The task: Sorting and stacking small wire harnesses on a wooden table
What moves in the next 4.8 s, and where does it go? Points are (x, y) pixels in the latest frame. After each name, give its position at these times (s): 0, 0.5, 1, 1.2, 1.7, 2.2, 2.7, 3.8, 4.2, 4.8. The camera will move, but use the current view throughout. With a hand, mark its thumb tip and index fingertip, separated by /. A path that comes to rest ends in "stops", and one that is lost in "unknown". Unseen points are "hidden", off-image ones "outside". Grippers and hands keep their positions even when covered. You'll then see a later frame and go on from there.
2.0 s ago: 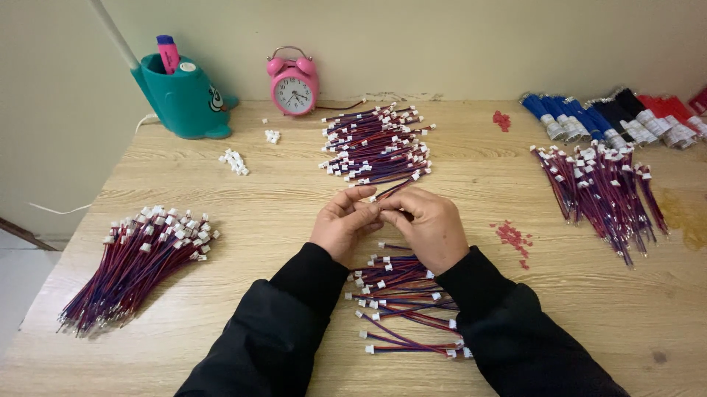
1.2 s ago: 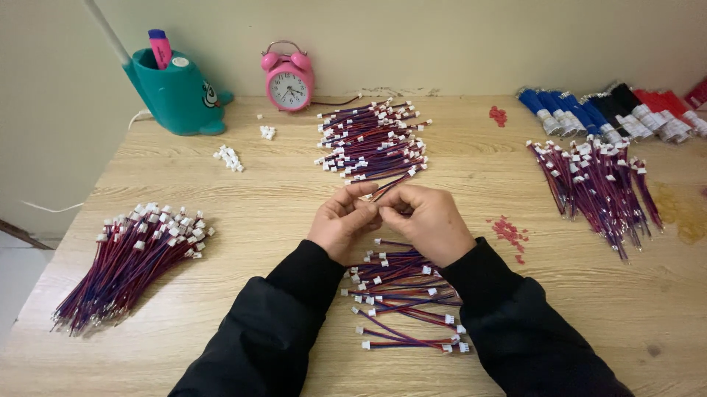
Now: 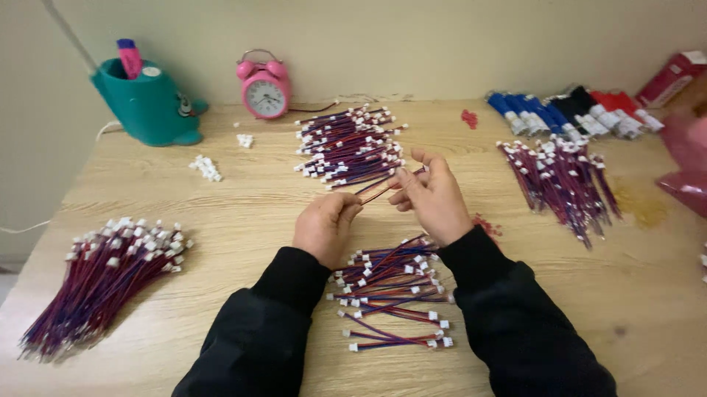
red and blue wire harness with white connector: (390, 187) (393, 184) (390, 200) (386, 198) (375, 200) (375, 202) (377, 201) (372, 211) (371, 212) (377, 209)
right hand: (401, 170)/(413, 156) (480, 209)/(479, 196) (459, 217)/(465, 218) (457, 200)/(464, 200) (380, 192)/(377, 186) (368, 209)/(365, 195) (370, 206)/(364, 196) (360, 214)/(356, 209) stops

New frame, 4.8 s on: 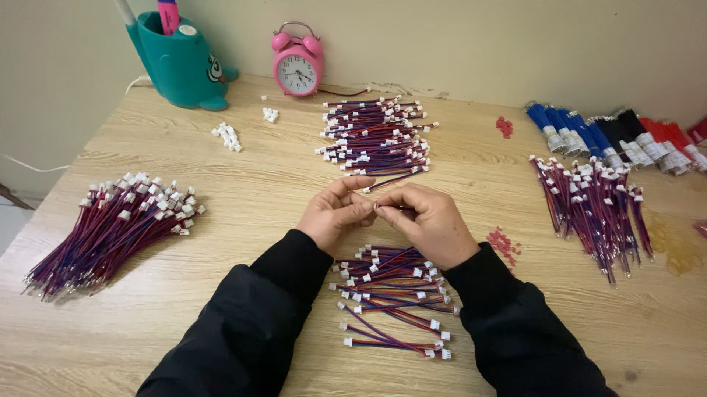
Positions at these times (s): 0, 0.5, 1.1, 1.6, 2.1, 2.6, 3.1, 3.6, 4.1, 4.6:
red and blue wire harness with white connector: (392, 206) (391, 206) (386, 209) (401, 249) stops
red and blue wire harness with white connector: (391, 180) (391, 180) (391, 180) (389, 181) (378, 197) (410, 205) (413, 222) (407, 215) stops
left hand: (373, 204)/(370, 181) (374, 206)/(371, 180) (379, 210)/(378, 181) (352, 194)/(354, 173) (367, 191)/(369, 189) (376, 206)/(379, 196) (383, 219)/(389, 209) (373, 210)/(379, 206) (371, 204)/(376, 203) (375, 202)/(377, 198)
right hand: (379, 210)/(375, 204) (385, 208)/(377, 202) (384, 213)/(376, 203) (388, 189)/(387, 178) (382, 198)/(391, 194) (503, 231)/(500, 227) (500, 228)/(504, 224) (508, 224)/(498, 247) (497, 220)/(496, 220) (503, 216)/(506, 216)

